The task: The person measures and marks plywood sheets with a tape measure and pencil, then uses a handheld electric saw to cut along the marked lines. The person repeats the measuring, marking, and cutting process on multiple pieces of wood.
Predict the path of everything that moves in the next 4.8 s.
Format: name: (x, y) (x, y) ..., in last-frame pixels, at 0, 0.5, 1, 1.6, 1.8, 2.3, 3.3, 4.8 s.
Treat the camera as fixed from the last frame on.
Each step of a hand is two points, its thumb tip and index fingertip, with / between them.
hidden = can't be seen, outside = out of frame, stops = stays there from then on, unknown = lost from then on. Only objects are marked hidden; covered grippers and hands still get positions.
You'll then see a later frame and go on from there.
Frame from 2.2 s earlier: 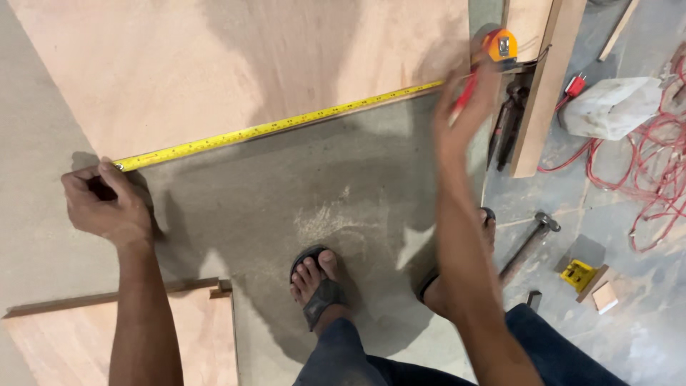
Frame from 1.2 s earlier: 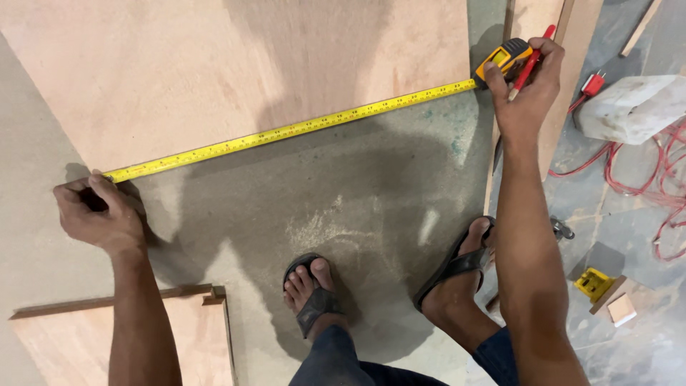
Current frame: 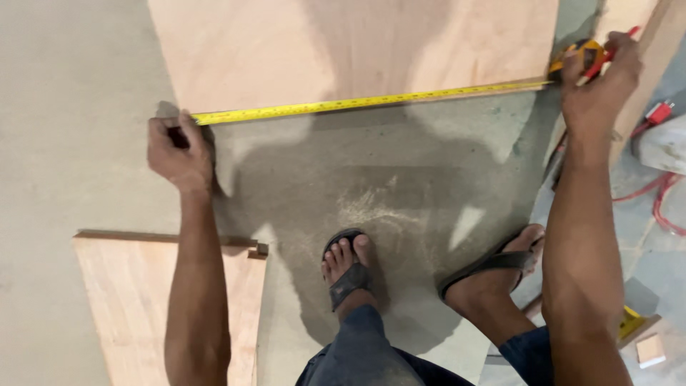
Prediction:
yellow and black tape measure: (577, 61) (547, 60) (534, 66) (540, 65) (542, 65) (541, 69) (548, 65) (572, 44)
red carpenter pencil: (611, 51) (393, 92) (418, 62) (399, 51) (392, 66) (378, 83) (384, 81) (596, 48)
left hand: (183, 112)/(178, 129) (173, 112)/(173, 130) (170, 114)/(171, 131) (168, 113)/(170, 128) (170, 113)/(172, 127) (169, 113)/(168, 121) (171, 112)/(173, 124) (295, 126)/(288, 104)
right hand: (580, 63)/(607, 38) (387, 83)/(377, 75) (395, 69)/(385, 79) (382, 82)/(388, 29) (377, 66)/(367, 51) (359, 72)/(356, 66) (367, 72)/(354, 64) (565, 50)/(594, 24)

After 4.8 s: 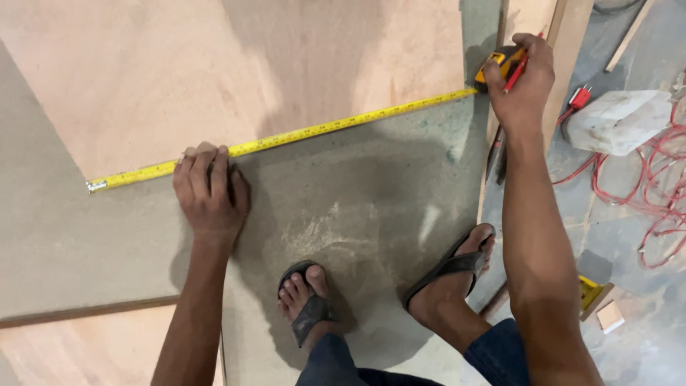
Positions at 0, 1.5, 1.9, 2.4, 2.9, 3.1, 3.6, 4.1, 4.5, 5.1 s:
yellow and black tape measure: (497, 68) (499, 71) (498, 73) (495, 75) (494, 75) (492, 76) (484, 78) (481, 82) (468, 90) (462, 89)
red carpenter pencil: (521, 65) (525, 69) (523, 71) (522, 73) (522, 72) (521, 73) (507, 72) (513, 74) (485, 77) (309, 142)
right hand: (494, 68)/(517, 43) (500, 81)/(515, 53) (496, 82)/(512, 54) (496, 83)/(512, 55) (494, 83)/(510, 56) (494, 83)/(510, 57) (484, 75)/(500, 54) (490, 84)/(505, 59) (471, 65)/(470, 49) (290, 134)/(282, 130)

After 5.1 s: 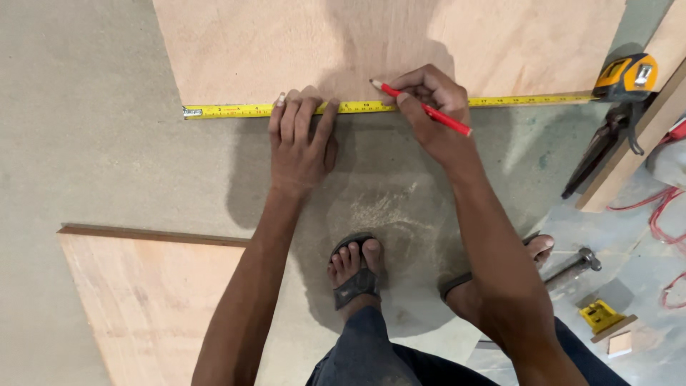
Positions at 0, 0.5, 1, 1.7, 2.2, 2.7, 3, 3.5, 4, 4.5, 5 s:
yellow and black tape measure: (627, 77) (611, 82) (621, 83) (618, 82) (623, 80) (625, 79) (625, 78) (627, 77) (624, 79) (626, 67) (595, 68)
red carpenter pencil: (422, 107) (440, 108) (437, 103) (439, 100) (438, 98) (437, 96) (437, 94) (437, 92) (433, 95) (617, 66) (636, 48)
left hand: (330, 130)/(332, 101) (335, 132)/(338, 103) (338, 130)/(341, 103) (340, 128)/(341, 103) (336, 131)/(340, 99) (337, 129)/(340, 99) (335, 130)/(339, 97) (334, 130)/(338, 94) (335, 129)/(338, 95) (327, 117)/(331, 92) (255, 61)/(259, 47)
right hand: (404, 94)/(396, 89) (400, 100)/(404, 95) (399, 100)/(391, 93) (402, 98)/(393, 97) (400, 96)/(391, 93) (397, 95)/(389, 92) (397, 92)/(390, 87) (396, 91)/(389, 87) (397, 87)/(392, 78) (602, 48)/(641, 31) (608, 43)/(622, 35)

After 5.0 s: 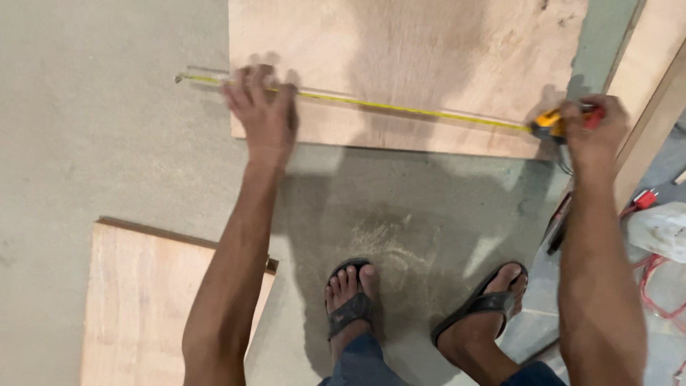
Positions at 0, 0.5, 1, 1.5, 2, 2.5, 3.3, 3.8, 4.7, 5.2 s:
yellow and black tape measure: (557, 122) (494, 156) (543, 134) (558, 114) (563, 97) (561, 96) (558, 93) stops
red carpenter pencil: (595, 116) (516, 156) (578, 140) (591, 119) (592, 99) (560, 106) (402, 84) (406, 86) (407, 85) (510, 90)
left hand: (289, 97)/(294, 87) (245, 122)/(242, 114) (280, 106)/(277, 102) (286, 106)/(287, 98) (299, 106)/(297, 88) (308, 106)/(309, 87) (308, 107)/(308, 88) (309, 108)/(309, 89) (309, 106)/(308, 87) (305, 104)/(306, 83)
right hand: (572, 111)/(583, 106) (502, 131)/(515, 141) (547, 125)/(569, 136) (561, 104)/(582, 105) (580, 85)/(596, 81) (549, 69)/(547, 62) (361, 85)/(357, 88) (362, 86)/(357, 88) (362, 84)/(358, 85) (489, 72)/(488, 55)

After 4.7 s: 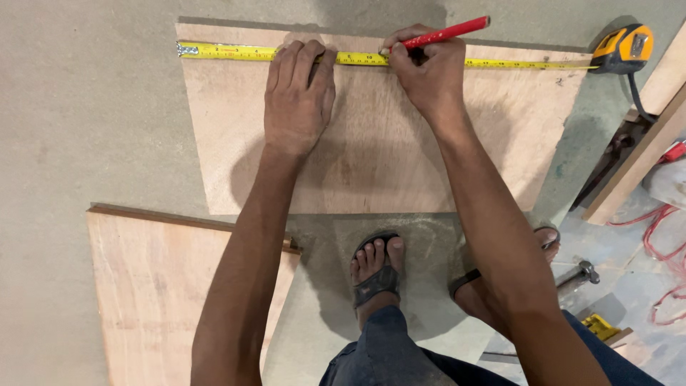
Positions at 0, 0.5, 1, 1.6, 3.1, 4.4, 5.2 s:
yellow and black tape measure: (623, 49) (630, 47) (597, 71) (438, 243) (438, 262) stops
red carpenter pencil: (437, 35) (563, 43) (611, 93) (463, 276) (424, 241) stops
rectangular plywood sheet: (378, 127) (378, 127) (378, 127) (387, 134) (492, 81) (411, 94) outside
long brown wooden strip: (641, 150) (641, 150) (641, 150) (641, 150) (641, 150) outside outside
left hand: (331, 74)/(331, 50) (327, 72)/(329, 46) (295, 102)/(277, 59) (236, 139)/(206, 100) (482, 122)/(495, 75) (300, 161)/(263, 90) (496, 76)/outside
right hand: (396, 42)/(389, 43) (549, 23)/(553, 1) (583, 96)/(607, 48) (446, 259)/(443, 234) (629, 58)/(652, 22) (669, 75)/outside (634, 207)/(674, 191)

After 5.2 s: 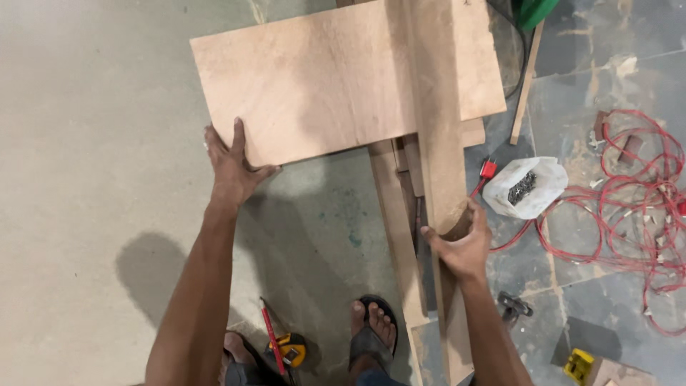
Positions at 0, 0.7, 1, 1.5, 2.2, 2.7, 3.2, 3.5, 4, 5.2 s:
rectangular plywood sheet: (352, 77) (371, 48) (335, 40) (313, 36) stops
long brown wooden strip: (442, 145) (356, 116) (309, 102) (283, 80) (287, 84) (289, 87) (295, 92) (294, 93) (287, 87) (294, 69)
left hand: (278, 175)/(236, 119) (288, 128)/(252, 81) (270, 63)/(249, 44) (255, 46)/(250, 24) (256, 44)/(252, 26) (255, 42)/(250, 25) (257, 48)/(252, 38) (257, 50)/(252, 40) (259, 58)/(248, 35) (291, 76)/(286, 51)
right hand: (427, 227)/(460, 197) (335, 164)/(380, 132) (321, 142)/(339, 132) (318, 141)/(321, 138) (315, 136)/(318, 136) (318, 135)/(322, 130) (322, 135)/(325, 128) (320, 134)/(324, 128) (319, 139)/(327, 136) (443, 99)/(439, 103)

